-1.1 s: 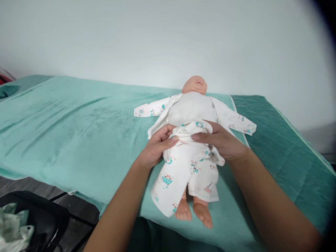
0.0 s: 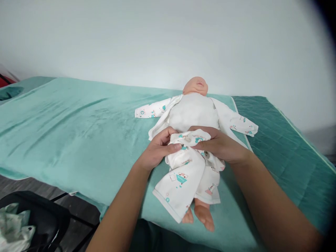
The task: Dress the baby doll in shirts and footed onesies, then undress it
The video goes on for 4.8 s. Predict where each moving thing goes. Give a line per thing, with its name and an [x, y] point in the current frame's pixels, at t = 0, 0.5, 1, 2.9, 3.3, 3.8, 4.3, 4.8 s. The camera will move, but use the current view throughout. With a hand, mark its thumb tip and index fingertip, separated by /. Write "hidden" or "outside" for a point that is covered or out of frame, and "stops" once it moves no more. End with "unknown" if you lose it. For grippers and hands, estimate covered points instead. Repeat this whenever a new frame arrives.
white printed baby pants: [189, 165] [188, 173] [191, 160] [211, 224] [202, 214] [204, 216] [206, 207] [192, 194]
left hand: [181, 146]/[177, 142] [175, 135]/[176, 139] [185, 146]/[182, 138] outside/[176, 249] [174, 225]/[168, 224] [178, 221]/[174, 223] [193, 242]/[181, 219] [162, 168]/[164, 160]
right hand: [190, 145]/[186, 142] [185, 165]/[178, 155] [188, 142]/[183, 133] [204, 191]/[203, 182] [200, 190]/[195, 184] [199, 192]/[195, 183] [198, 183]/[195, 175] [198, 184]/[193, 171]

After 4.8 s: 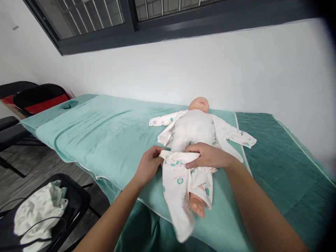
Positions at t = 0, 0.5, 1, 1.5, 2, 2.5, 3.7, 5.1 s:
white printed baby pants: [183, 178] [183, 165] stops
left hand: [164, 159]/[166, 154] [167, 143]/[165, 141] [169, 153]/[170, 153] [168, 146]/[167, 143] [169, 147]/[168, 146] [163, 144]/[166, 145] [174, 122]/[171, 124] [154, 128]/[153, 127]
right hand: [185, 168]/[186, 162] [184, 147]/[184, 147] [184, 147]/[184, 148] [186, 145]/[187, 147] [187, 144]/[189, 146] [186, 145]/[185, 146] [183, 144]/[186, 147] [182, 145]/[189, 148]

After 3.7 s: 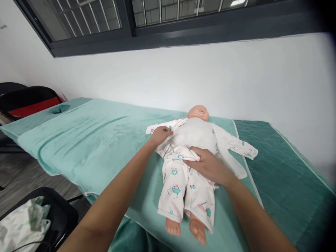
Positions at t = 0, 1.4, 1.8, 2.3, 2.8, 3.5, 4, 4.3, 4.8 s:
white printed baby shirt: [223, 139] [221, 139] [219, 139] [218, 140] [219, 140] [222, 141] [219, 134] stops
left hand: [173, 132]/[170, 133] [152, 137]/[151, 135] [154, 142]/[155, 141] [165, 158]/[163, 160] [164, 158]/[163, 160] [162, 152]/[163, 154] [164, 149]/[167, 145] [177, 152]/[179, 152] [174, 150]/[173, 151]
right hand: [185, 159]/[188, 162] [184, 159]/[191, 163] [184, 157]/[186, 161] [215, 162]/[214, 165] [216, 173]/[219, 181] [242, 168]/[244, 166] [233, 166]/[231, 162] [210, 172]/[209, 168] [212, 166]/[214, 168]

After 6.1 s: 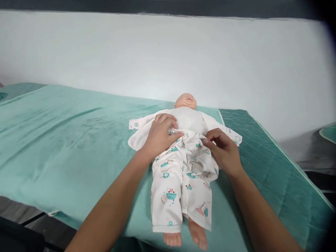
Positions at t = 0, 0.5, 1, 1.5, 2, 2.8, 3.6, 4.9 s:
left hand: [183, 134]/[177, 131] [162, 125]/[158, 125] [167, 127]/[163, 130] [166, 127]/[162, 129] [165, 130]/[165, 133] [161, 130]/[158, 129] [168, 131]/[168, 128] [168, 132]/[166, 130]
right hand: [205, 140]/[208, 143] [207, 136]/[207, 141] [207, 150]/[207, 153] [208, 136]/[211, 140] [206, 146]/[207, 145] [208, 144]/[211, 150] [202, 143]/[207, 138] [204, 145]/[206, 139]

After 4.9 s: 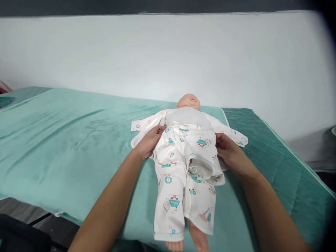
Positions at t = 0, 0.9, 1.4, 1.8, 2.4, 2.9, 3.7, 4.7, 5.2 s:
left hand: [171, 133]/[169, 131] [169, 136]/[171, 136] [170, 144]/[174, 139] [174, 143]/[177, 133] [176, 138]/[179, 131] [174, 137]/[179, 130] [170, 135]/[170, 131] [169, 130]/[168, 128] [169, 128]/[172, 125]
right hand: [208, 147]/[210, 140] [207, 153]/[202, 148] [206, 152]/[199, 149] [205, 149]/[198, 146] [207, 142]/[201, 139] [209, 145]/[203, 143] [211, 140]/[209, 137] [211, 137]/[210, 134] [214, 134]/[212, 132]

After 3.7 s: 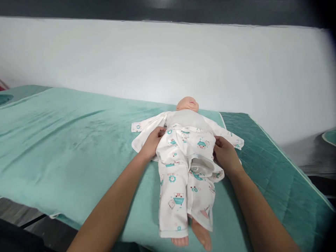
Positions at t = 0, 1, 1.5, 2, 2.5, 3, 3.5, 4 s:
left hand: [170, 136]/[169, 133] [169, 132]/[168, 130] [169, 130]/[172, 127] [167, 133]/[170, 127] [173, 130]/[176, 127] [177, 131]/[178, 129] [175, 126]/[176, 129] [171, 116]/[170, 121]

